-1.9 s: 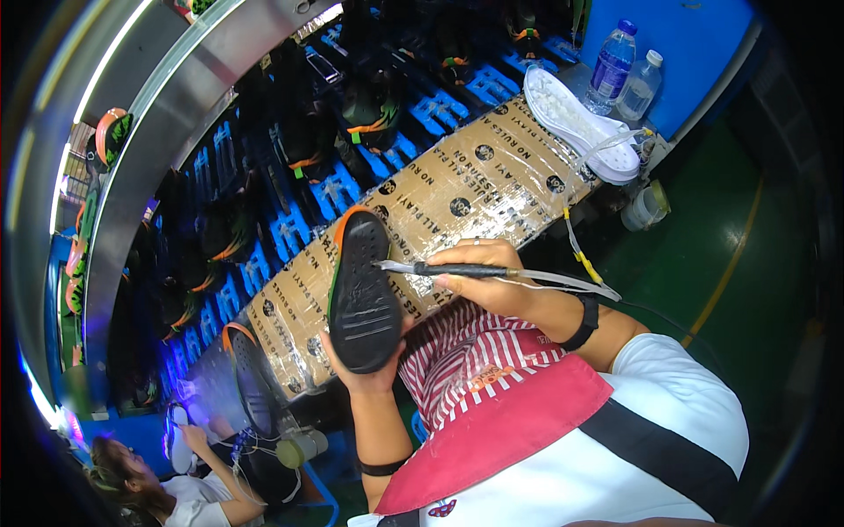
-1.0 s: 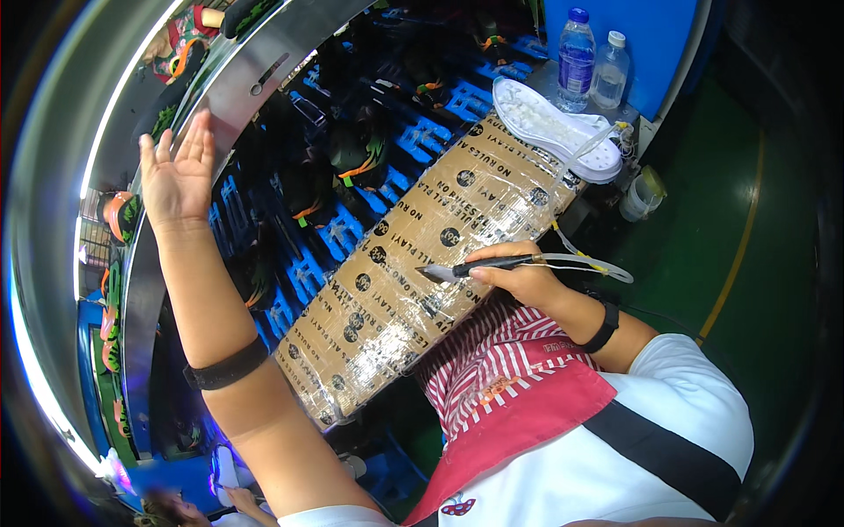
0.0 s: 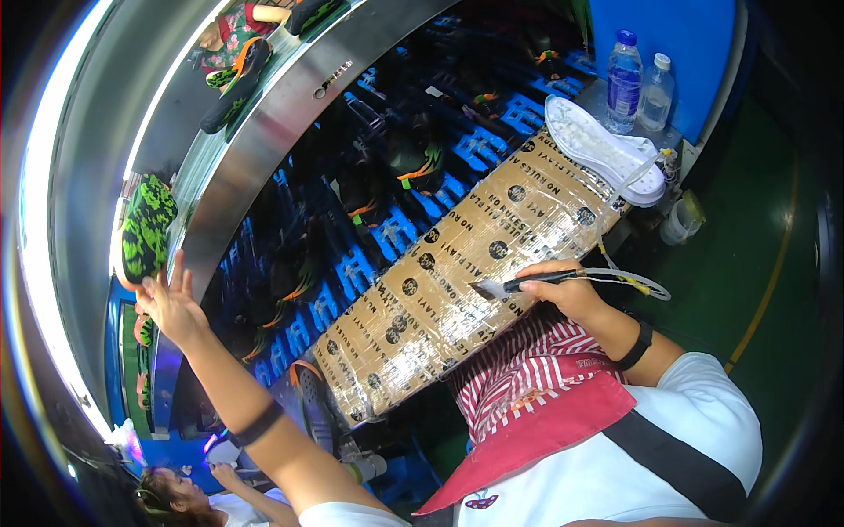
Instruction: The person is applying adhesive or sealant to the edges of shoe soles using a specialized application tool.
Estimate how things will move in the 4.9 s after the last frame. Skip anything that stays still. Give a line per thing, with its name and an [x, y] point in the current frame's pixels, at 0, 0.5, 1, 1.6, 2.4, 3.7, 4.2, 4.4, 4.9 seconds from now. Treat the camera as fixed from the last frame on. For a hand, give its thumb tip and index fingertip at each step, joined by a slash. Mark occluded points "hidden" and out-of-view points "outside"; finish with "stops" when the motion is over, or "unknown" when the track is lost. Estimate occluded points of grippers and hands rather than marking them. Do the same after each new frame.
glue brush with feed tube: [538, 279] [526, 291] [532, 288] [461, 374] [473, 389] [484, 388] [482, 377] [489, 393] [486, 390]
black sole with orange-green trim: [146, 231] [188, 243] [362, 338] [442, 325] [421, 329] [391, 347] [369, 354] [363, 357] [396, 326]
left hand: [148, 276]/[143, 268] [186, 301]/[203, 232] [351, 353]/[391, 321] [440, 353]/[475, 329] [418, 361]/[449, 335] [385, 369]/[417, 329] [367, 379]/[396, 334] [361, 388]/[397, 337] [378, 362]/[407, 333]
right hand: [523, 289]/[516, 278] [516, 300]/[509, 290] [523, 298]/[514, 285] [456, 374]/[448, 364] [466, 393]/[458, 382] [469, 400]/[457, 390] [473, 396]/[460, 384] [480, 410]/[465, 399] [480, 406]/[465, 398]

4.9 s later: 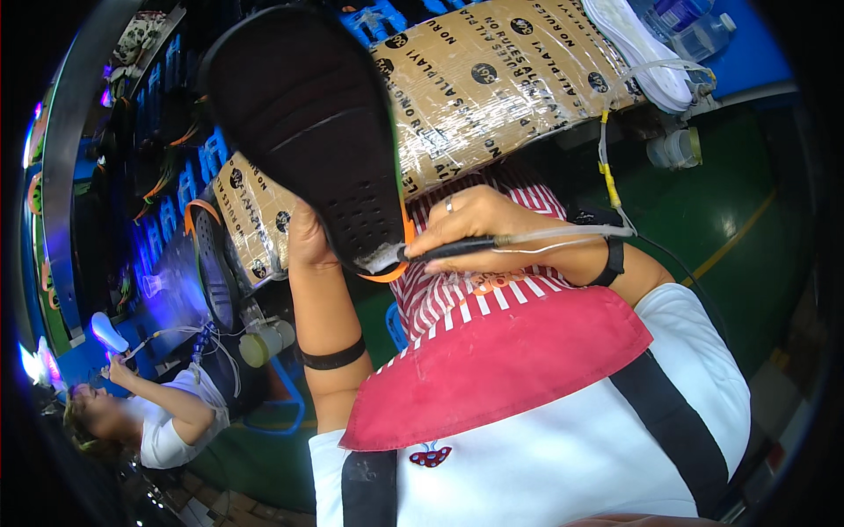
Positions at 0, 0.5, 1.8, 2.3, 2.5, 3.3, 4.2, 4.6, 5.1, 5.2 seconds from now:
glue brush with feed tube: [448, 249] [468, 265] [480, 195] [484, 158] [473, 162] [426, 145] [395, 199] [401, 228] [406, 232] [402, 253]
black sole with orange-green trim: [323, 145] [411, 154] [280, 131] [366, 193] [373, 196] [386, 196] [368, 183] [352, 174] [330, 176] [325, 168]
left hand: [291, 192]/[336, 155] [355, 159]/[390, 167] [275, 172]/[306, 138] [318, 228]/[373, 179] [343, 213]/[374, 177] [358, 223]/[402, 176] [347, 227]/[390, 176] [340, 224]/[381, 170] [327, 226]/[370, 168] [321, 226]/[365, 166]
right hand: [436, 272]/[416, 256] [460, 288]/[436, 279] [468, 223]/[451, 202] [469, 172]/[454, 153] [452, 176]/[439, 165] [393, 151]/[393, 126] [377, 205]/[378, 186] [379, 238]/[373, 218] [387, 248]/[376, 225] [389, 255]/[375, 232]

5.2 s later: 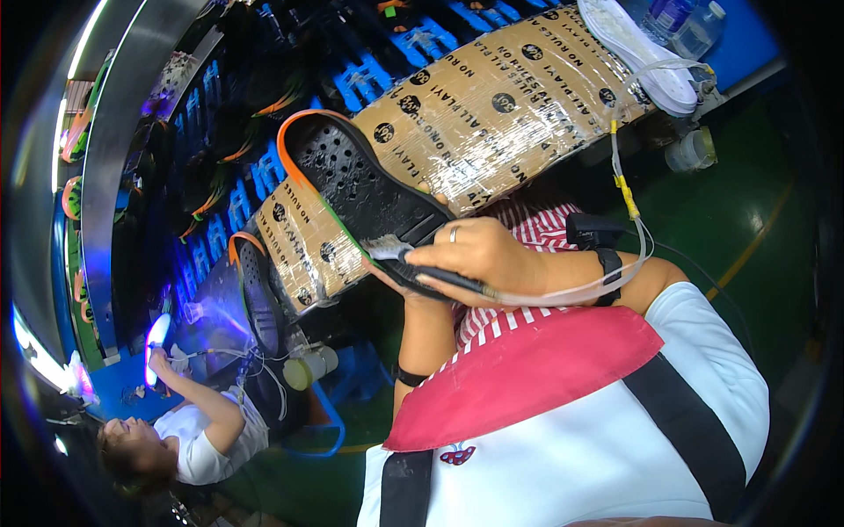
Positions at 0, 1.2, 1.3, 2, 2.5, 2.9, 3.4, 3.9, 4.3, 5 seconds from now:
glue brush with feed tube: [442, 274] [461, 271] [464, 285] [468, 287] [488, 293] [489, 293] [488, 282] [494, 271] [493, 191] [506, 169]
black sole with orange-green trim: [367, 200] [328, 205] [328, 202] [392, 181] [437, 193] [456, 221] [449, 234] [424, 225] [435, 217] [387, 196]
left hand: [365, 254]/[403, 197] [306, 272]/[341, 198] [304, 270]/[339, 197] [324, 233]/[355, 186] [356, 208]/[394, 188] [405, 192]/[425, 197] [410, 199]/[424, 206] [384, 203]/[405, 205] [388, 201]/[418, 197] [303, 231]/[336, 197]
right hand: [429, 277]/[417, 256] [451, 294]/[434, 276] [456, 303]/[436, 287] [462, 309]/[441, 294] [482, 316]/[458, 306] [481, 311]/[461, 303] [481, 299]/[466, 290] [483, 289]/[466, 275] [478, 209]/[470, 195] [490, 185]/[482, 161]

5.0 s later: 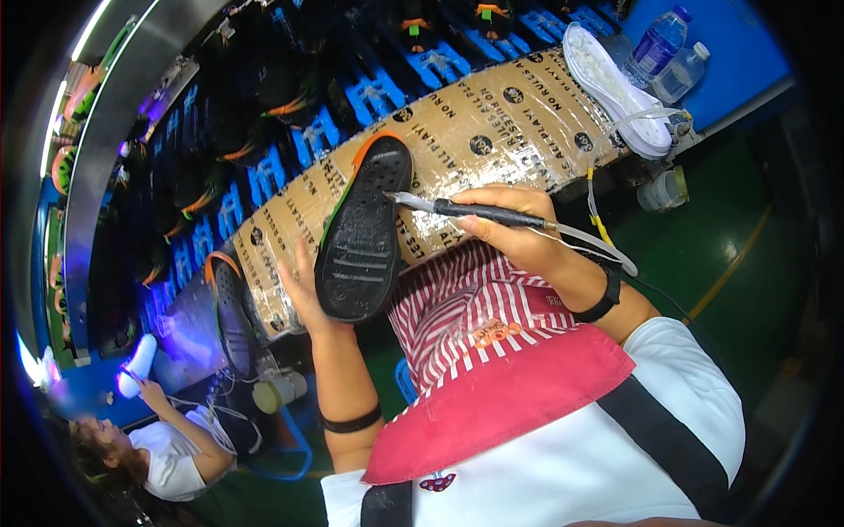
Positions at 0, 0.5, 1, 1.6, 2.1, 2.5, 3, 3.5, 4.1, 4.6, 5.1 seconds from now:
glue brush with feed tube: [477, 212] [504, 183] [536, 176] [546, 185] [531, 191] [530, 186] [526, 195] [539, 196] [469, 195] [443, 263] [455, 248]
black sole with orange-green trim: [364, 231] [341, 191] [316, 92] hidden hidden hidden hidden hidden hidden hidden hidden
black sole with orange-green trim: [84, 92] [84, 92] [84, 92] [84, 92] [116, 62] [94, 75] [91, 134] [221, 157] [394, 213] [390, 218] [396, 219]
left hand: [281, 258]/[315, 226] [269, 275]/[244, 231] [135, 225]/[139, 171] outside/[120, 14] [104, 92]/[75, 106] [93, 80]/[79, 90] [46, 242]/[51, 201] [203, 180]/[249, 126] [375, 232]/[412, 205] [377, 250]/[419, 226] [378, 252]/[419, 230]
right hand: [461, 227]/[455, 203] [490, 191]/[484, 174] [518, 177]/[512, 162] [528, 190]/[523, 175] [513, 196]/[507, 180] [515, 193]/[509, 176] [508, 204]/[498, 189] [532, 203]/[521, 184] [449, 206]/[447, 183] [432, 279]/[421, 258] [444, 258]/[438, 233]

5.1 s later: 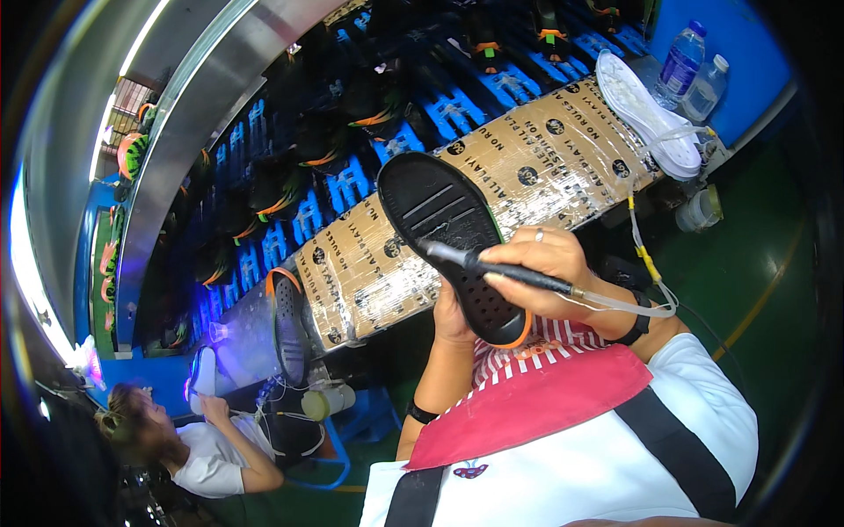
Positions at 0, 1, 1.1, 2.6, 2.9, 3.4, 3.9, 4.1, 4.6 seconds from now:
glue brush with feed tube: [508, 270] [502, 293] [498, 300] [507, 326] [504, 329] [500, 318] [499, 329] [510, 335] [520, 264]
black sole with orange-green trim: [452, 244] [426, 244] [422, 242] [368, 239] [405, 233] [464, 237] [485, 261] [477, 264] [362, 241]
left hand: [436, 274]/[473, 254] [421, 277]/[447, 251] [418, 277]/[445, 251] [354, 294]/[386, 249] [372, 278]/[399, 244] [422, 256]/[448, 242] [445, 265]/[467, 258] [443, 265]/[465, 260] [343, 275]/[359, 240]
right hand: [498, 279]/[493, 257] [491, 299]/[486, 281] [488, 304]/[483, 287] [493, 342]/[478, 327] [494, 348]/[477, 332] [494, 339]/[476, 327] [494, 347]/[478, 340] [500, 349]/[482, 341] [516, 277]/[502, 260]

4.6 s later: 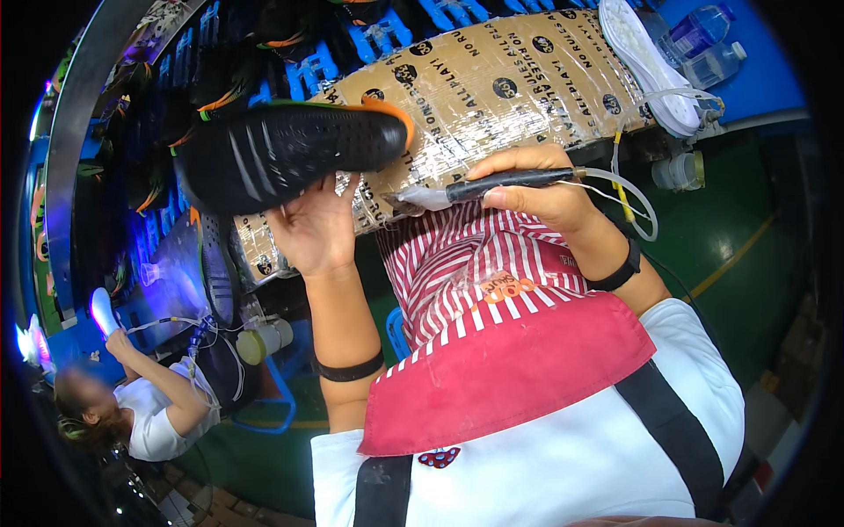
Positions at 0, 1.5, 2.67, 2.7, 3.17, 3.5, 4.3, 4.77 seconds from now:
glue brush with feed tube: [494, 184] [439, 168] [419, 220] [422, 231] [437, 232] [445, 257] [459, 253] [456, 263]
black sole with orange-green trim: [293, 152] hidden [385, 169] [383, 166] [342, 169] [322, 171] [297, 156] [380, 141]
right hand: [488, 200]/[471, 178] [417, 173]/[416, 146] [414, 212]/[405, 190] [410, 223]/[401, 203] [422, 245]/[406, 225] [428, 273]/[409, 254] [449, 281]/[428, 260] [451, 281]/[428, 265]

